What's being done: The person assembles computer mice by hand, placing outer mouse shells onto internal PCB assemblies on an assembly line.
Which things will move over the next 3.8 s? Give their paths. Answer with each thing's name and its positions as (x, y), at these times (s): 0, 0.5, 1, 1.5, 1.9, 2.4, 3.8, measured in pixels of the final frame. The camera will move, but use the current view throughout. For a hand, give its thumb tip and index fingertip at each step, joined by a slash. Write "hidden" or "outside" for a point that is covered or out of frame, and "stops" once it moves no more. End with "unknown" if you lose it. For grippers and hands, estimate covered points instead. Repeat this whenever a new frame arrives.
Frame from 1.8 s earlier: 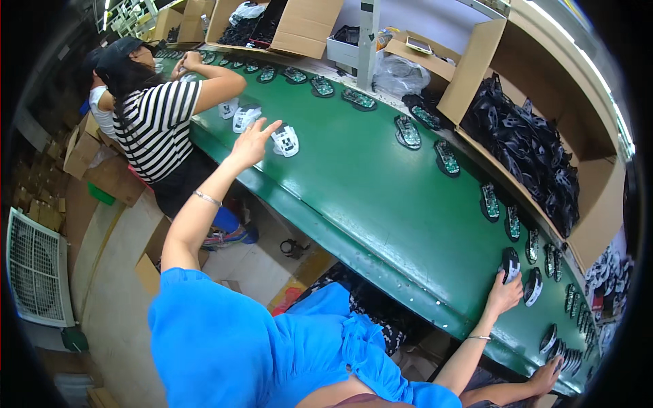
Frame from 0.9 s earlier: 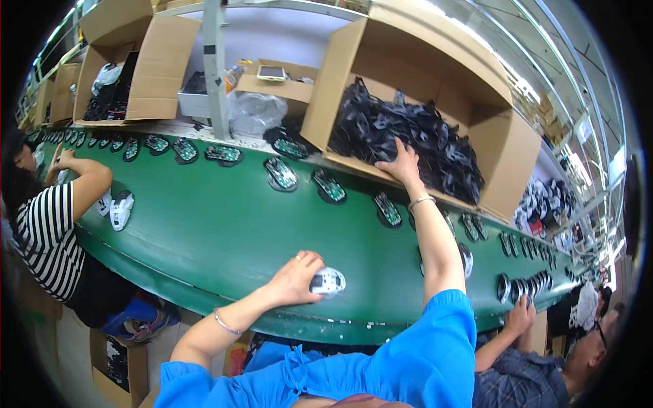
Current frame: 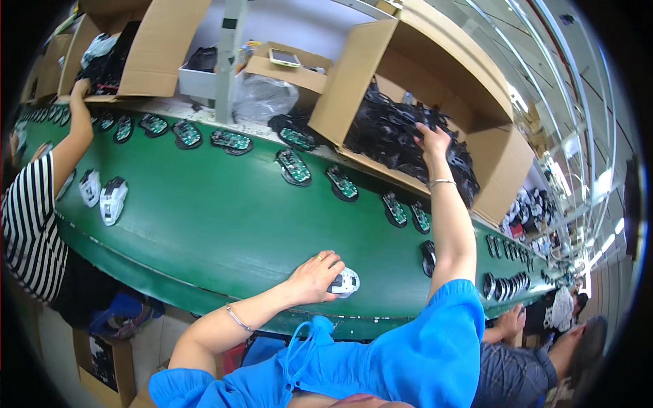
black and white mouse shell: (343, 283) (352, 290) (316, 298) (332, 308) (345, 254) (377, 261) (387, 274)
black plastic side panel: hidden (225, 155) (197, 192) (335, 236) (388, 264) (403, 264) (390, 274)
black plastic side panel: hidden (232, 153) (220, 197) (286, 214) stops
black plastic side panel: hidden (221, 156) (148, 186) stops
black plastic side panel: hidden (226, 144) (172, 166) stops
left hand: (333, 295)/(340, 267) (339, 304)/(350, 275) (309, 307)/(315, 282) (320, 315)/(335, 291) (349, 263)/(342, 241) (367, 244)/(370, 248) (393, 277)/(368, 255)
right hand: (416, 122)/(424, 122) (219, 167)/(226, 160) (195, 188)/(214, 201) (332, 218)/(335, 222) (392, 289)/(393, 279) (409, 263)/(409, 263) (397, 274)/(398, 279)

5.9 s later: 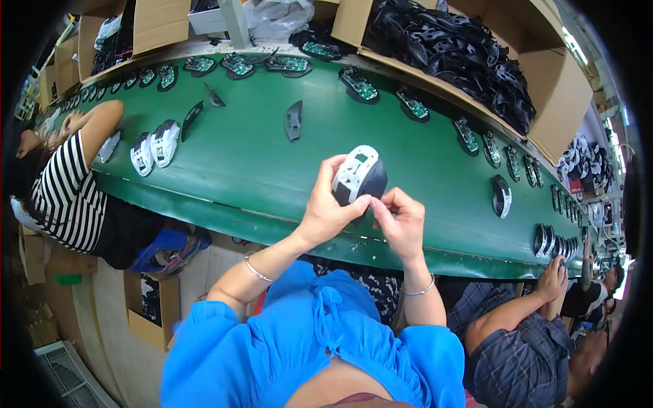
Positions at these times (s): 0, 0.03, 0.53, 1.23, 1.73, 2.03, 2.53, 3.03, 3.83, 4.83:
black and white mouse shell: (356, 175) (354, 178) (357, 193) (370, 190) (377, 196) (374, 191) (381, 204) (467, 188) (485, 191) (485, 191)
black and white mouse shell: (164, 143) (164, 143) (164, 143) (164, 143) (164, 143) (164, 143) (164, 143) (164, 143) (189, 154) (395, 186)
black plastic side panel: (373, 184) (373, 187) (368, 209) (372, 204) (376, 207) (372, 202) (378, 217) (460, 190) (480, 193) (480, 193)
black plastic side panel: (294, 120) (294, 120) (294, 120) (294, 120) (294, 120) (294, 120) (294, 120) (294, 120) (338, 137) (405, 181)
left hand: (366, 197)/(349, 159) (365, 197)/(348, 157) (361, 215)/(361, 172) (365, 221)/(365, 177) (368, 224)/(370, 186) (360, 219)/(362, 193) (372, 250)/(392, 204) (316, 199)/(320, 178) (190, 175)/(183, 133) (363, 188)/(412, 158)
right hand: (370, 208)/(379, 213) (370, 209)/(379, 213) (373, 211)/(374, 199) (392, 197)/(395, 188) (397, 211)/(395, 179) (390, 208)/(390, 178) (443, 213)/(421, 195) (471, 210)/(487, 202) (336, 137)/(342, 141) (445, 196)/(444, 200)

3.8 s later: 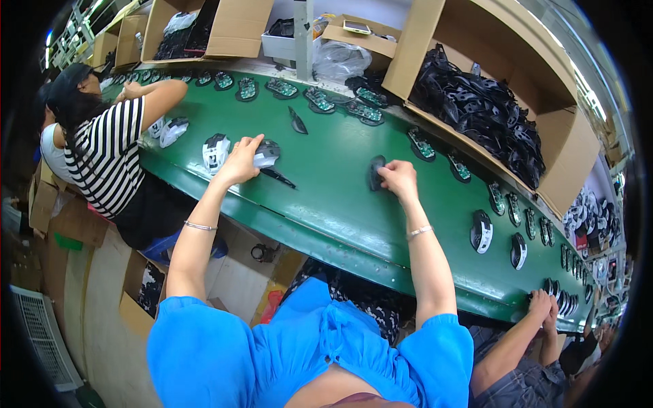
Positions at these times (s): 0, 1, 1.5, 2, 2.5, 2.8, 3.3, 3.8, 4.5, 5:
black and white mouse shell: (263, 154) (416, 207) (428, 217) (417, 206) (415, 209) (415, 208) (412, 216) (403, 222) (405, 195) (401, 208)
black plastic side panel: (377, 173) (430, 220) (431, 217) (454, 226) (424, 222) (416, 218) (411, 235) (399, 236) (402, 209) (395, 220)
left hand: (258, 172)/(261, 137) (397, 207)/(435, 191) (416, 227)/(429, 202) (420, 215)/(423, 197) (409, 182)/(427, 201) (410, 186)/(416, 191) (420, 239)/(415, 197) (403, 246)/(407, 203) (406, 209)/(408, 184) (393, 219)/(393, 201)
right hand: (380, 169)/(384, 173) (456, 227)/(455, 231) (458, 225)/(457, 229) (476, 229)/(471, 232) (431, 223)/(432, 228) (419, 224)/(425, 231) (423, 241)/(431, 232) (414, 231)/(412, 230) (414, 199)/(414, 198) (404, 221)/(408, 198)

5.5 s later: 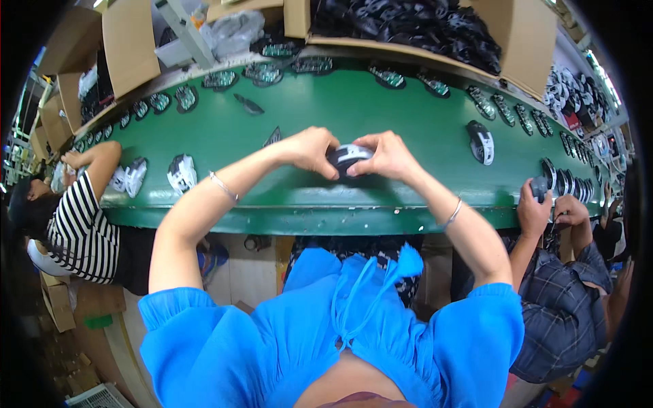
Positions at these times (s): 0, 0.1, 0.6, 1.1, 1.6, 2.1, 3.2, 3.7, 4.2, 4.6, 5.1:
black and white mouse shell: (350, 159) (344, 160) (374, 153) (482, 144) stops
black and white mouse shell: (182, 173) (182, 173) (182, 173) (182, 173) (200, 163) (299, 166) (320, 142) (335, 142) (351, 144) (367, 157) (395, 155)
black plastic side panel: (349, 168) (345, 170) (371, 162) (476, 146) stops
black plastic side panel: (273, 138) (273, 138) (273, 138) (273, 138) (293, 134) (388, 144) (330, 154) (363, 145) (362, 154) (372, 170) (396, 167)
left hand: (331, 179)/(334, 158) (327, 183)/(339, 151) (340, 182)/(337, 134) (152, 160)/(142, 151) (208, 174)/(182, 153) (275, 175)/(302, 135) (306, 134)/(319, 131) (313, 118)/(343, 121) (359, 162)/(343, 127) (370, 178)/(365, 133) (397, 184)/(401, 137)
right hand: (354, 172)/(356, 146) (366, 157)/(363, 132) (398, 167)/(401, 136) (359, 145)/(353, 119) (279, 149)/(284, 135) (409, 137)/(418, 128) (332, 155)/(341, 164) (366, 143)/(372, 153) (364, 166)/(370, 168) (380, 169)/(381, 160) (404, 167)/(405, 163)

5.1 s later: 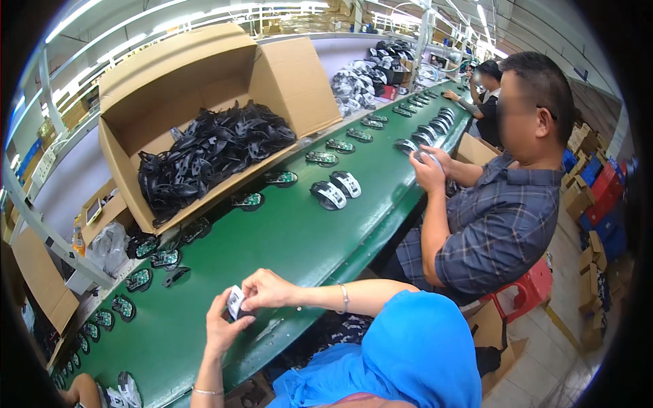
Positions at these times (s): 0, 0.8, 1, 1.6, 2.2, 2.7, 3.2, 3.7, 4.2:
black and white mouse shell: (239, 303) (247, 315) (243, 286) (244, 318) (246, 319) (252, 325) (252, 326) (253, 322) (246, 332)
black plastic side panel: (246, 310) (244, 323) (239, 293) (249, 320) (250, 322) (258, 328) (257, 329) (258, 325) (252, 341)
left hand: (255, 320)/(234, 289) (245, 330)/(232, 306) (236, 306)/(228, 287) (243, 345)/(234, 332) (236, 342)/(234, 332) (236, 345)/(235, 329) (241, 345)/(239, 329) (242, 341)/(239, 324) (241, 354)/(230, 325)
right hand: (247, 309)/(248, 303) (259, 316)/(240, 296) (255, 294)/(239, 276) (250, 317)/(237, 297) (244, 326)/(236, 312) (250, 334)/(242, 317) (249, 337)/(242, 323) (252, 333)/(245, 320) (263, 324)/(247, 304)

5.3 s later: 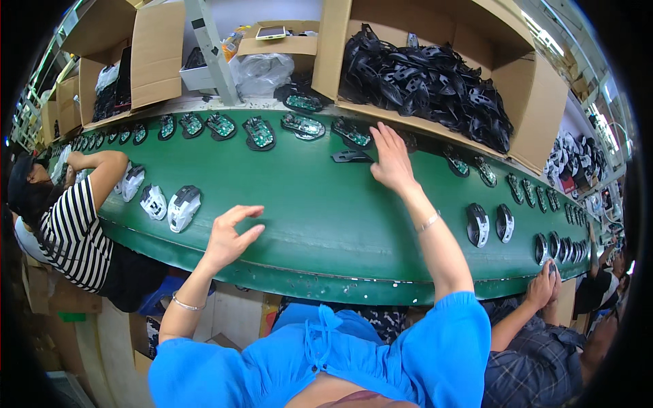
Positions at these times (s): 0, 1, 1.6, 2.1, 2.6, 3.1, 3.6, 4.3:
black and white mouse shell: (184, 208) (184, 208) (248, 228) (352, 239) (340, 229) (335, 236) (338, 243) (344, 247)
black plastic side panel: (352, 157) (355, 221) (379, 232) (405, 226) (413, 224) (345, 240) (348, 252) (358, 257)
left hand: (261, 229)/(261, 209) (180, 167)/(174, 161) (251, 216)/(238, 198) (326, 241)/(360, 216) (344, 221)/(351, 215) (320, 210)/(348, 216) (348, 258)/(336, 225) (354, 264)/(340, 226)
right hand: (381, 159)/(378, 130) (367, 226)/(362, 216) (387, 230)/(386, 228) (420, 237)/(419, 247) (417, 225)/(419, 235) (351, 244)/(359, 248) (352, 263)/(360, 268) (355, 270)/(363, 277)

